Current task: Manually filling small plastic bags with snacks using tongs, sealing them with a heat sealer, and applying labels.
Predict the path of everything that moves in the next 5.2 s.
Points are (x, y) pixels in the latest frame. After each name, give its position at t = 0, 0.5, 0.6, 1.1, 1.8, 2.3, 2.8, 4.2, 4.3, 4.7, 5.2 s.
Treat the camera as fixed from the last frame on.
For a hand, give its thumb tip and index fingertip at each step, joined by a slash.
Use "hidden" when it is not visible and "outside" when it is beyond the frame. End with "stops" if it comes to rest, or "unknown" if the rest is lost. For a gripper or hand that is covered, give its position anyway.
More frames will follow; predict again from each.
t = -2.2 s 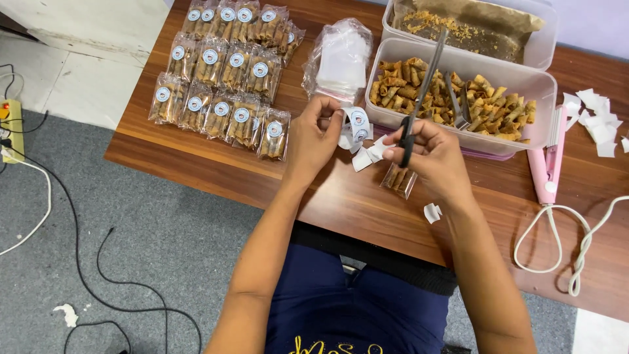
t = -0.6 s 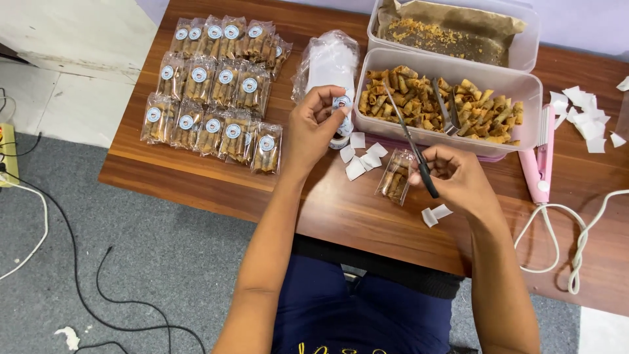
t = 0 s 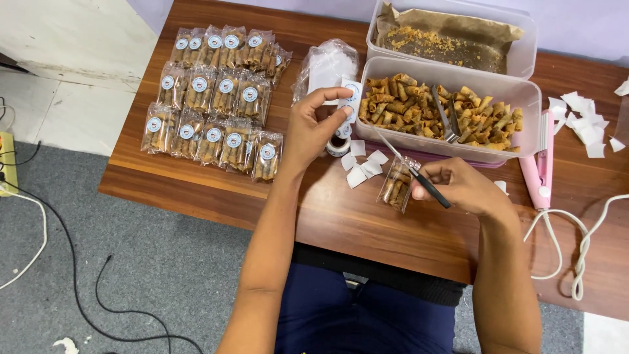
black-handled scissors: (412, 169) (406, 169) (404, 169) (399, 170) (392, 166) (392, 165) (391, 166) stops
roll of round labels: (343, 123) (359, 120) stops
left hand: (344, 115)/(346, 96) (361, 140)/(368, 113) (361, 141)/(369, 117) (363, 149)/(370, 120) stops
right hand: (408, 193)/(419, 196) (408, 192)/(412, 196) (406, 192)/(411, 196) (399, 192)/(408, 195) (396, 191)/(404, 195) (396, 191)/(403, 194) (394, 190)/(401, 194) (389, 193)/(400, 193) stops

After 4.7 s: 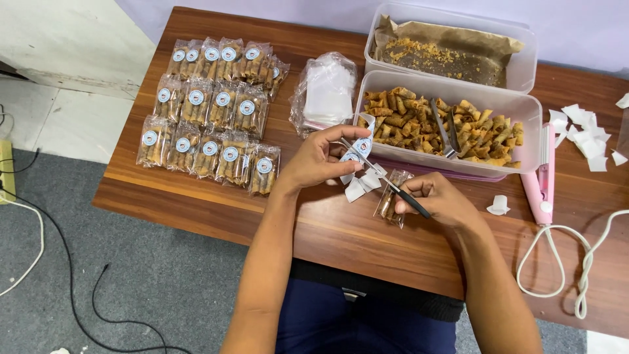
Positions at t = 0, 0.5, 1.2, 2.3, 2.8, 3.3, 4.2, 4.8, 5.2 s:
black-handled scissors: (386, 180) (387, 180) (388, 182) (412, 216) (407, 233) (406, 235) (407, 235) (407, 228) (407, 228)
roll of round labels: (361, 136) (361, 136) (362, 139) (356, 138) (360, 140) (338, 144) stops
round blue label sticker: (350, 158) (350, 159) (352, 161) (346, 158) (349, 156) (349, 151) (394, 181) (398, 177) (405, 158)
left hand: (360, 167)/(367, 131) (359, 168)/(368, 133) (361, 170)/(369, 134) (357, 168)/(363, 138) (359, 164)/(362, 141) (359, 160)/(358, 132) (403, 188)/(406, 172) (403, 181)/(401, 166) (392, 162)/(400, 151)
right hand: (388, 211)/(399, 211) (388, 211)/(401, 212) (386, 212)/(399, 213) (430, 239)/(426, 241) (435, 250)/(446, 242) (450, 253)/(439, 230) (451, 250)/(435, 232) (424, 208)/(430, 196) (404, 165)/(405, 163)

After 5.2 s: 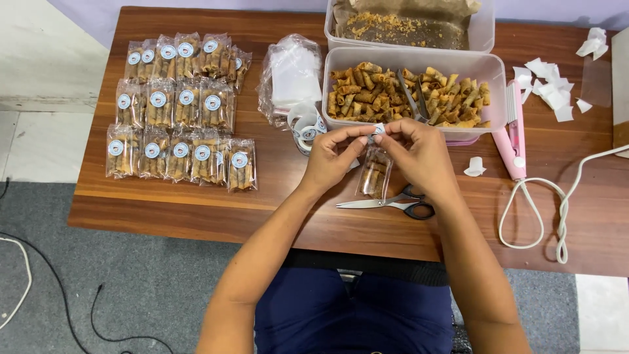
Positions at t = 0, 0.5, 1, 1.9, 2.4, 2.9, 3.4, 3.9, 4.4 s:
left hand: (366, 138)/(372, 125) (376, 128)/(379, 116) (368, 127)/(370, 118) (369, 135)/(368, 124) (369, 138)/(368, 128) (369, 136)/(365, 127) (372, 139)/(363, 133) stops
right hand: (377, 139)/(378, 136) (391, 127)/(390, 130) (390, 127)/(396, 116) (387, 130)/(393, 122) (384, 131)/(389, 123) (375, 138)/(376, 132) (376, 139)/(377, 133) stops

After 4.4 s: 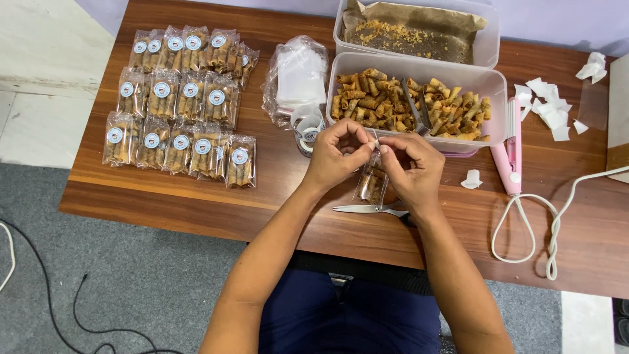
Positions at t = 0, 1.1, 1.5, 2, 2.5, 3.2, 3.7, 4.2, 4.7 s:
left hand: (374, 145)/(367, 141) (371, 137)/(368, 125) stops
right hand: (382, 144)/(380, 140) (388, 140)/(389, 140) (384, 140)/(392, 133) (378, 141)/(381, 136) (379, 140)/(384, 132) (379, 139)/(383, 133) (377, 143)/(382, 144) (375, 142)/(381, 138) (377, 144)/(379, 134)

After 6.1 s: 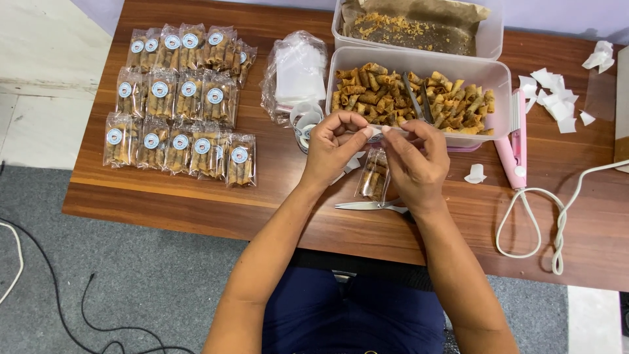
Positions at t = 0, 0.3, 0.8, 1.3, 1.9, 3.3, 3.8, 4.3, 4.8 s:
round blue label sticker: (377, 134) (376, 133) (380, 137) (380, 141) (453, 114) (391, 163) (378, 176) stops
white label backing paper: (376, 131) (375, 131) (381, 132) (379, 133) (425, 163) hidden (402, 164) stops
left hand: (369, 128)/(364, 121) (369, 129)/(365, 121) (373, 133)/(368, 122) (370, 130)/(366, 121) (406, 165)/(427, 151) (383, 165)/(385, 161) (371, 173)/(372, 172) stops
right hand: (388, 135)/(384, 128) (386, 136)/(380, 131) (384, 137)/(387, 135) (383, 140)/(386, 139) (459, 117)/(466, 121) (389, 171)/(392, 166) (384, 182)/(381, 183) (387, 182)/(387, 184) (380, 182)/(393, 188)

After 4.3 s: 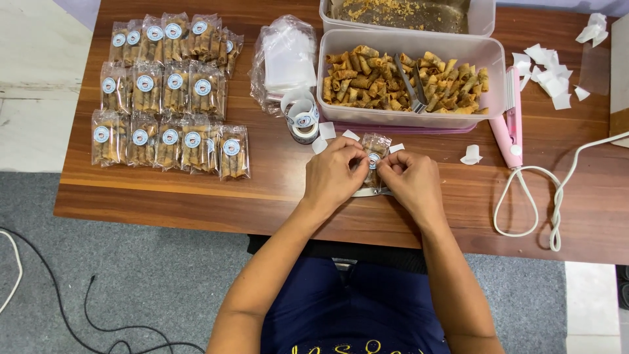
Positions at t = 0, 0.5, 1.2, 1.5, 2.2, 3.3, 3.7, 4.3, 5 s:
round blue label sticker: (372, 160) (373, 158) (371, 159) (371, 160) (371, 159) (380, 151) (380, 156) (394, 158) (391, 156)
small clear bag of snacks: (372, 162) (372, 161) (370, 161) (370, 161) (371, 159) (382, 148) (384, 150) (396, 152) (397, 150)
left hand: (366, 160)/(365, 160) (364, 160)/(362, 161) (368, 166)/(354, 157) (369, 167)/(356, 158) (369, 167)/(357, 151) (379, 139)/(380, 126) (381, 142)/(381, 129) (398, 160)/(396, 137) (393, 158)/(397, 139)
right hand: (382, 168)/(382, 169) (375, 168)/(388, 174) (391, 152)/(389, 151) (387, 150)/(384, 155) (393, 149)/(387, 152) (371, 156)/(387, 144) (385, 147)/(390, 133) (409, 135)/(409, 132) (490, 132)/(523, 141)

